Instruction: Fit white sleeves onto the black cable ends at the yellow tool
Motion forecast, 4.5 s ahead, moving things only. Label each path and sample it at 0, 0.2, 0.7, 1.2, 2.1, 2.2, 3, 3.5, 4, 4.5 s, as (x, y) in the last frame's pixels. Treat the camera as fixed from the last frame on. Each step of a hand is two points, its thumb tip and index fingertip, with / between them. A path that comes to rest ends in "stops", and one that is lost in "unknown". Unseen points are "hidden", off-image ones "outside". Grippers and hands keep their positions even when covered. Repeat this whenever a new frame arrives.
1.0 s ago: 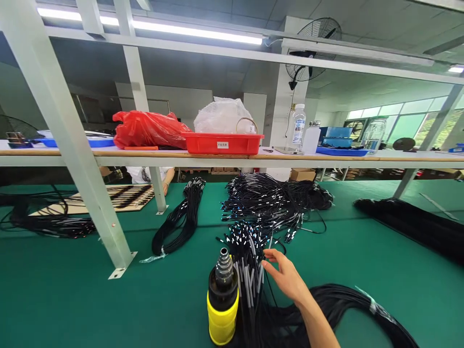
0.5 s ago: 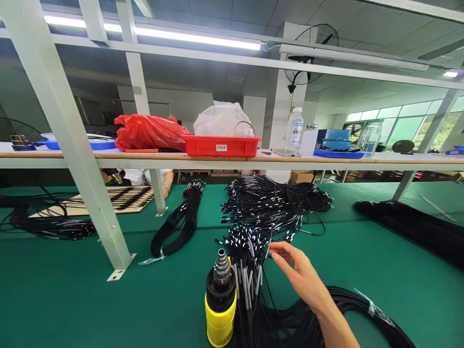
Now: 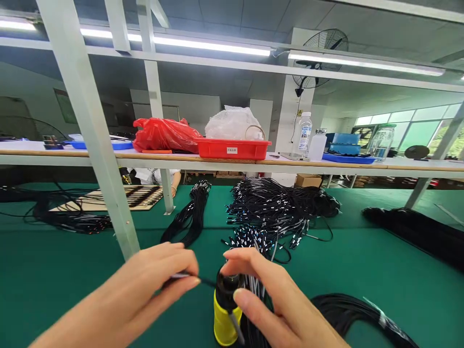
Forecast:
black cable with white sleeve: (206, 281) (222, 268) (230, 255) (233, 249) stops
left hand: (193, 282)/(185, 289) (218, 276)/(220, 278) (215, 253)/(198, 274) (218, 244)/(210, 264) (219, 242)/(212, 267) (220, 242)/(212, 266) (221, 244)/(218, 257) (219, 245)/(217, 253) (218, 243)/(216, 252) (219, 243)/(217, 257)
right hand: (241, 291)/(230, 259) (238, 266)/(237, 275) (239, 250)/(246, 260) (243, 247)/(249, 255) (243, 245)/(244, 258) stops

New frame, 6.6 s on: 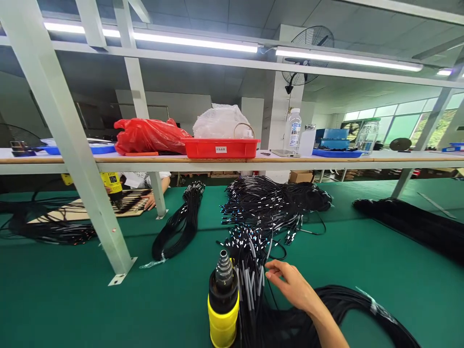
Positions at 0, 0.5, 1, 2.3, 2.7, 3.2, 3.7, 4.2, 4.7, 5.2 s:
black cable with white sleeve: hidden hidden (199, 297) (223, 251) stops
right hand: (269, 272)/(265, 268) (281, 261)/(274, 255) (231, 318)/(217, 281) (234, 246)/(244, 253) (233, 246)/(243, 254) (234, 248)/(237, 264) (235, 249)/(236, 260) (236, 251)/(237, 259) (233, 248)/(237, 266) (232, 251)/(236, 263)

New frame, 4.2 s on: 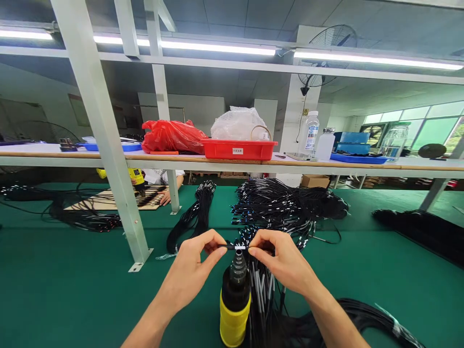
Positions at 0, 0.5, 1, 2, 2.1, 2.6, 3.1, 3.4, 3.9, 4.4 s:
left hand: (227, 245)/(225, 253) (224, 239)/(214, 265) (224, 241)/(218, 265) (226, 239)/(218, 263) (228, 242)/(222, 261) (226, 243)/(219, 266) (226, 244)/(226, 249) (223, 240)/(217, 262) (227, 244)/(228, 250) (227, 243)/(225, 254)
right hand: (251, 249)/(253, 257) (249, 245)/(252, 264) (248, 249)/(252, 261) (252, 244)/(253, 262) (252, 245)/(254, 260) (253, 241)/(260, 263) (250, 241)/(254, 258) (248, 243)/(254, 259) (249, 244)/(256, 261) (248, 247)/(250, 261)

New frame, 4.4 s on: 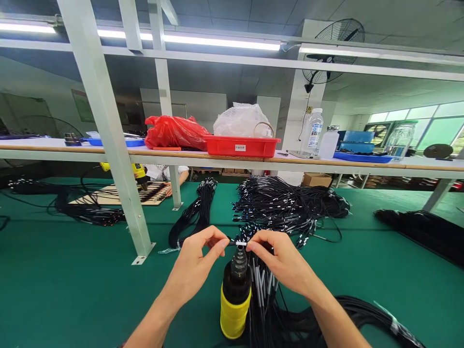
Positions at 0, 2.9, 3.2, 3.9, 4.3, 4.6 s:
black cable with white sleeve: hidden hidden (238, 277) (241, 247) (241, 243) (241, 243)
right hand: (250, 242)/(251, 256) (271, 293)/(261, 275) (249, 285)/(248, 289) (251, 243)/(258, 252) stops

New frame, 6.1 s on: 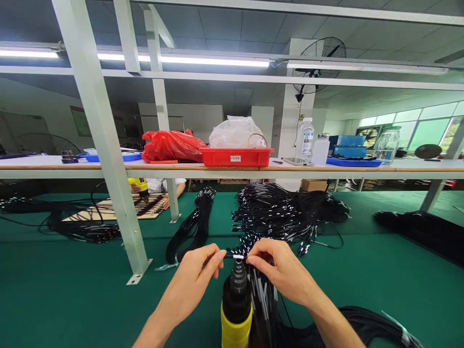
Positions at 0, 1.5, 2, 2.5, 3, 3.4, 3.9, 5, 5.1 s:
black cable with white sleeve: (238, 256) (237, 256) (273, 242) hidden hidden hidden hidden hidden hidden
black cable with white sleeve: hidden hidden hidden hidden outside (244, 271) (239, 259) (240, 256) (240, 255)
left hand: (226, 249)/(218, 274) (225, 250)/(220, 267) (206, 268)/(208, 274) outside outside (238, 273)/(231, 286) (225, 252)/(216, 279) (228, 253)/(223, 263) (227, 250)/(221, 269)
right hand: (250, 255)/(250, 267) (249, 258)/(252, 271) (273, 248)/(270, 253) (289, 286)/(286, 284) (284, 286)/(272, 276) (255, 272)/(262, 290) (246, 254)/(261, 266) (250, 253)/(251, 266) (250, 253)/(252, 267)

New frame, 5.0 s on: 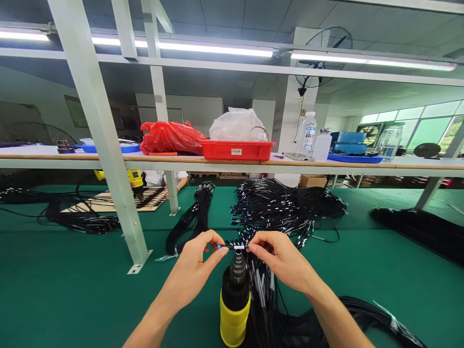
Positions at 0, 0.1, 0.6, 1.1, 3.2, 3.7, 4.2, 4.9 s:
black cable with white sleeve: (239, 247) (239, 246) (239, 247) (238, 247) (281, 282) hidden hidden hidden
black cable with white sleeve: hidden hidden hidden hidden hidden hidden (233, 290) (239, 251)
left hand: (228, 244)/(223, 253) (227, 241)/(220, 259) (228, 241)/(219, 258) (226, 240)/(221, 263) unknown
right hand: (249, 245)/(250, 257) (250, 245)/(251, 258) (250, 246)/(250, 256) (250, 248)/(250, 256) (283, 285)/(280, 292) (272, 331)/(263, 319) (248, 302)/(240, 300) (247, 246)/(260, 251)

